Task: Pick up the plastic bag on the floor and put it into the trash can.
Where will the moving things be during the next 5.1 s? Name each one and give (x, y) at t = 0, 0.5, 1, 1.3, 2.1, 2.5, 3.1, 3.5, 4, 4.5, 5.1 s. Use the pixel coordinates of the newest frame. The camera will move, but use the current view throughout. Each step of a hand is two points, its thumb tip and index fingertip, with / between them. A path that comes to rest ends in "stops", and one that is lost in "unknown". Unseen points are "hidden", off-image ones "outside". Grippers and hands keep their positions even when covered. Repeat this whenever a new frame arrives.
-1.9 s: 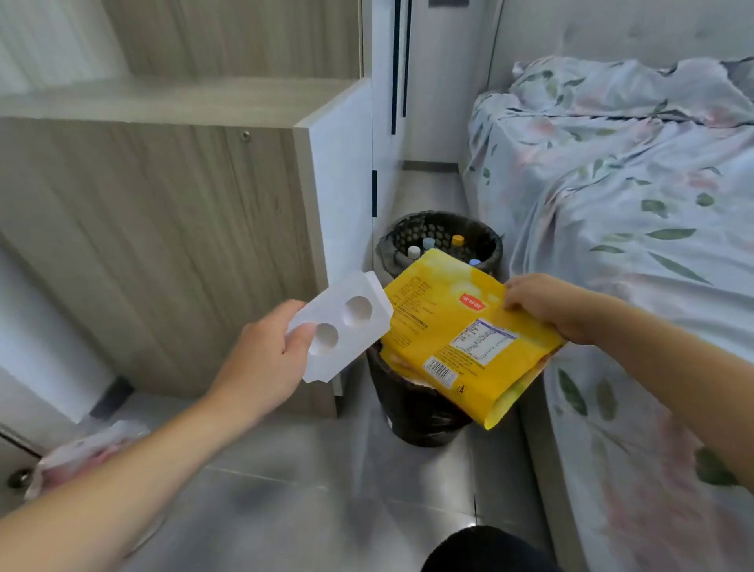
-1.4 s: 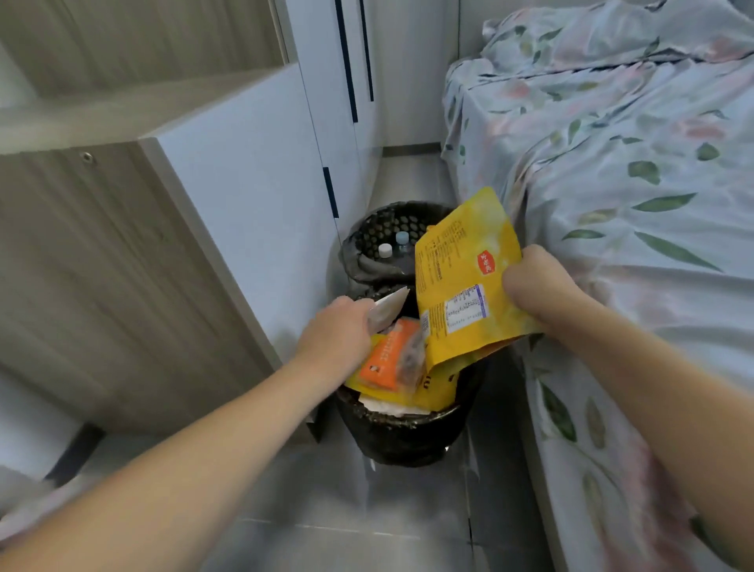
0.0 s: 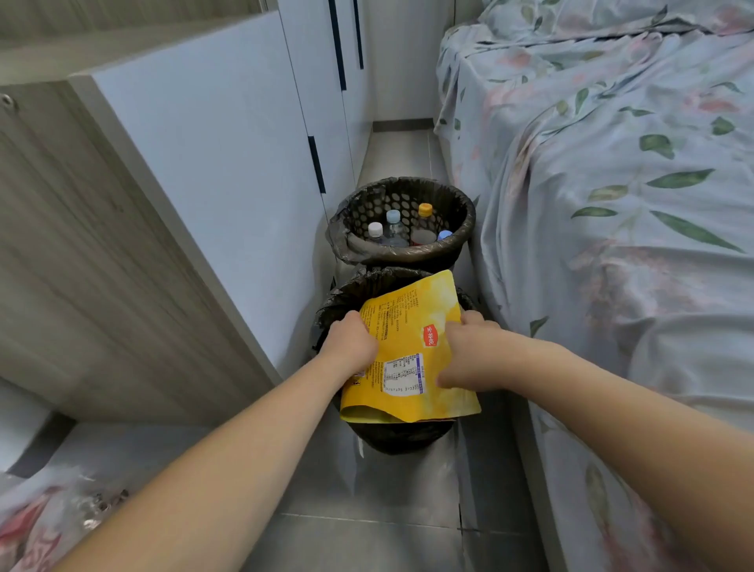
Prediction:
large yellow snack pouch: (410, 350) (408, 346) (400, 342) stops
white and red plastic bag: (53, 521) (53, 521) (53, 521) (53, 521) (53, 521) (53, 521) (63, 547) (49, 499) (188, 496) (187, 540) (315, 472)
small yellow wrapper: hidden hidden hidden hidden hidden hidden hidden outside outside outside (72, 482)
left hand: (363, 339)/(368, 333) (402, 424)/(401, 367) (412, 388)/(394, 403) (423, 376)/(410, 330) (304, 365)/(313, 349) (75, 510)/(88, 484) outside outside (101, 565)/(110, 552) (94, 555)/(87, 559) (152, 421)/(130, 424)
right hand: (439, 375)/(445, 328) (453, 380)/(455, 381) (454, 382)/(461, 394) (453, 388)/(458, 400) (386, 368)/(386, 334) (137, 500)/(148, 460) (40, 543)/(101, 499) (67, 480)/(54, 480) (173, 445)/(202, 426) (183, 471)/(189, 457) (299, 374)/(297, 368)

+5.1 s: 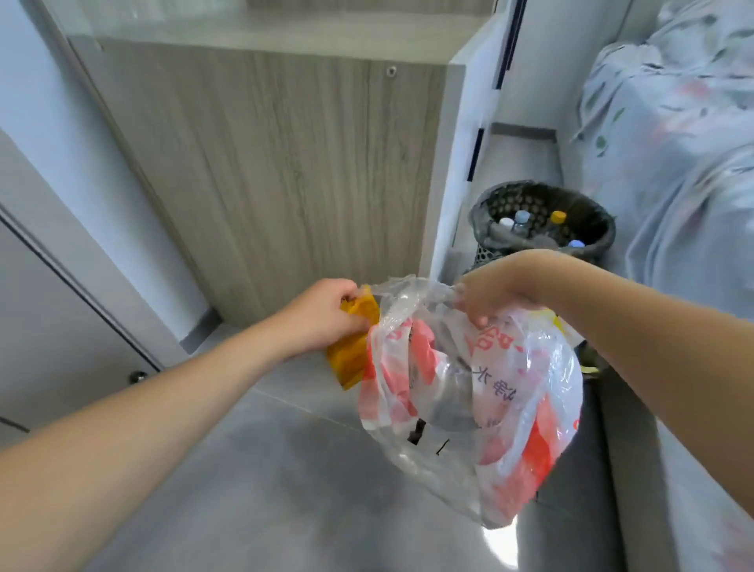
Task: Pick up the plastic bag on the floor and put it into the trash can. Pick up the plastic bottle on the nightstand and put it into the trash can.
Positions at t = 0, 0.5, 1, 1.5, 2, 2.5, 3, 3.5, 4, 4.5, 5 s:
white and red plastic bag: (471, 399) (629, 233) (590, 230) (529, 317) (521, 333) (518, 346) (521, 336) (528, 328) stops
small yellow wrapper: (352, 340) (517, 274) (521, 317) hidden hidden hidden hidden hidden hidden hidden hidden
left hand: (369, 322)/(355, 319) (516, 251)/(509, 249) (492, 278)/(488, 257) (554, 333)/(544, 259) (515, 341)/(498, 307) (513, 354)/(531, 306) (510, 330)/(518, 285) (525, 259)/(544, 225) outside unknown
right hand: (486, 319)/(471, 316) (727, 233)/(716, 235) (670, 225)/(694, 210) (587, 292)/(590, 264) (548, 327)/(550, 288) (542, 333)/(551, 305) (552, 320)/(565, 283) (567, 292)/(581, 269) outside unknown

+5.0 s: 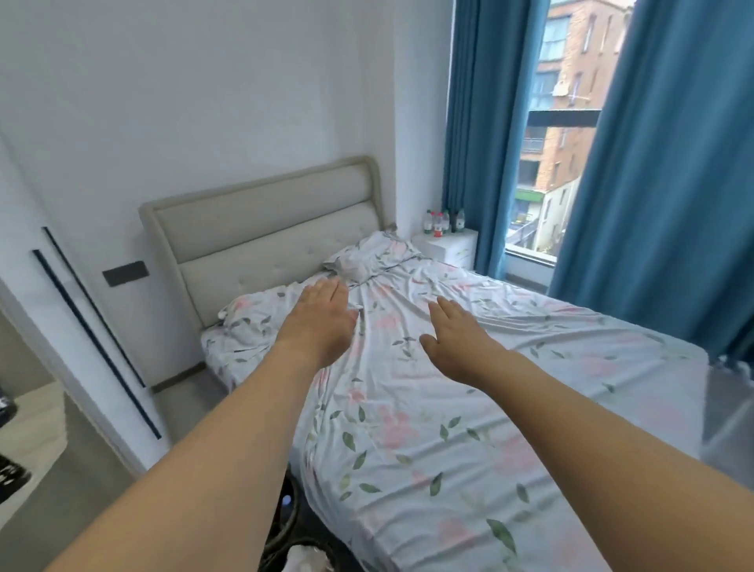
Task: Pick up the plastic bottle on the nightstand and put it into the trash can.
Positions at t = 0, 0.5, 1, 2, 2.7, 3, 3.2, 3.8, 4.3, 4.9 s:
left hand: (353, 306)/(341, 276) (690, 323)/(673, 288) outside outside outside outside outside (751, 141)/(741, 137) (689, 141)/(678, 140) (586, 149)/(574, 147)
right hand: (424, 330)/(433, 297) outside outside outside outside outside outside outside (730, 138)/(724, 131) (614, 144)/(605, 139)

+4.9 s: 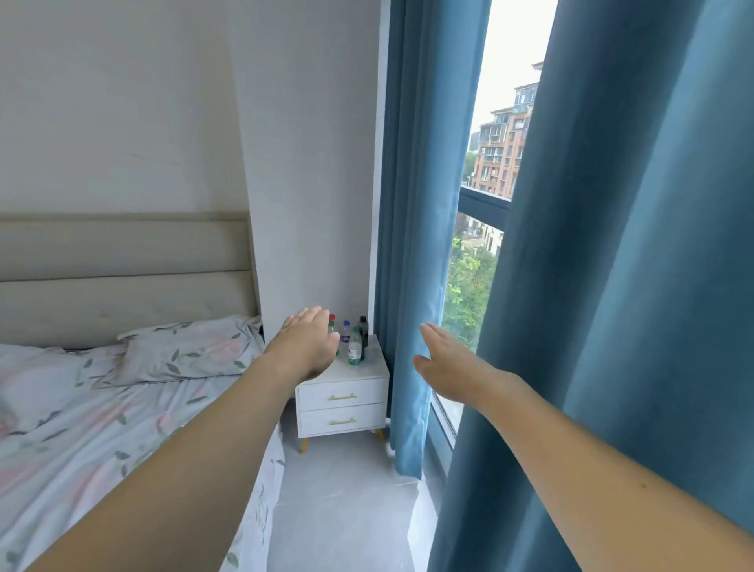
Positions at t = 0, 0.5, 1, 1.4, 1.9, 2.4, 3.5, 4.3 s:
green-capped clear water bottle: (333, 340) (333, 340) (333, 340) (333, 340) (333, 340) (332, 315) (217, 299) outside
green-capped clear water bottle: (355, 347) (355, 347) (355, 347) (355, 347) (355, 347) (349, 326) (239, 294) outside
left hand: (333, 331)/(324, 311) (316, 279)/(311, 267) (306, 257)/(302, 251) (317, 266)/(316, 262) (337, 321)/(332, 319) (330, 298)/(330, 298) (213, 273)/(198, 266) outside
right hand: (418, 352)/(422, 320) (376, 286)/(376, 278) (363, 259)/(363, 252) (354, 277)/(356, 274) (354, 328)/(358, 324) (348, 306)/(352, 305) (236, 270)/(229, 264) outside

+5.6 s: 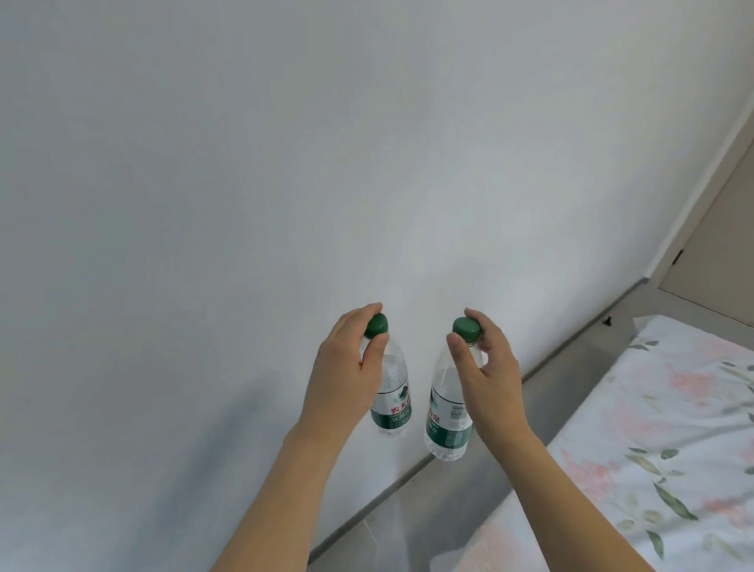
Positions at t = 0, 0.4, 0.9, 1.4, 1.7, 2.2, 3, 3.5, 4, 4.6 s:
green-capped clear water bottle: (388, 380) (417, 295) (533, 248) (618, 204) (677, 194) outside outside outside outside outside
green-capped clear water bottle: (454, 392) (470, 322) (577, 273) (662, 223) (720, 211) outside outside outside outside outside
left hand: (379, 335)/(381, 304) (424, 258)/(436, 236) (547, 219)/(561, 204) (632, 179)/(646, 165) (692, 171)/(708, 158) outside outside outside outside outside
right hand: (453, 335)/(462, 310) (482, 272)/(501, 256) (599, 236)/(616, 223) (686, 188)/(705, 179) (744, 180)/outside outside outside outside outside outside

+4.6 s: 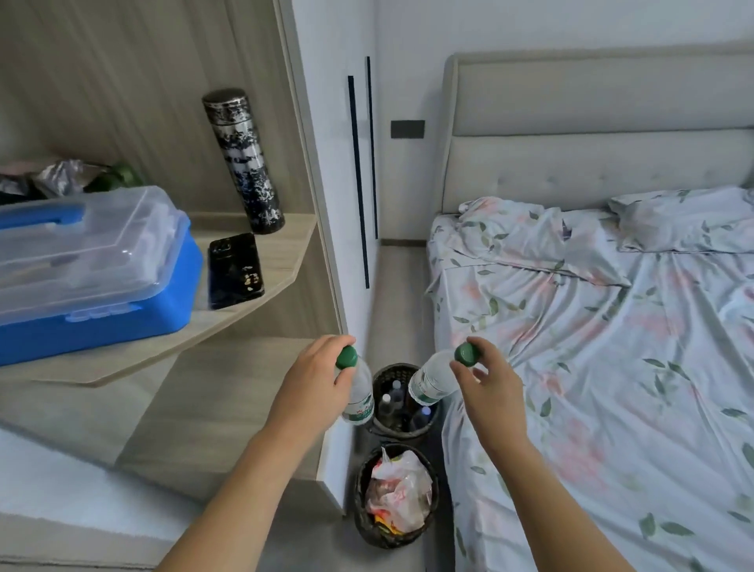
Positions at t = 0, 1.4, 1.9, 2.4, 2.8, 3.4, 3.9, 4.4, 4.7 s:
green-capped clear water bottle: (356, 388) (398, 416) (402, 399) hidden hidden hidden hidden hidden hidden
green-capped clear water bottle: (438, 376) (405, 420) (404, 418) (404, 418) (404, 418) hidden hidden hidden hidden
left hand: (346, 367)/(353, 339) (395, 420)/(395, 414) (409, 374)/(408, 370) (508, 266)/(510, 249) (585, 261)/(595, 243) unknown
right hand: (453, 362)/(461, 341) (411, 425)/(409, 416) (438, 380)/(439, 371) (567, 276)/(569, 249) (707, 323)/(734, 289) unknown

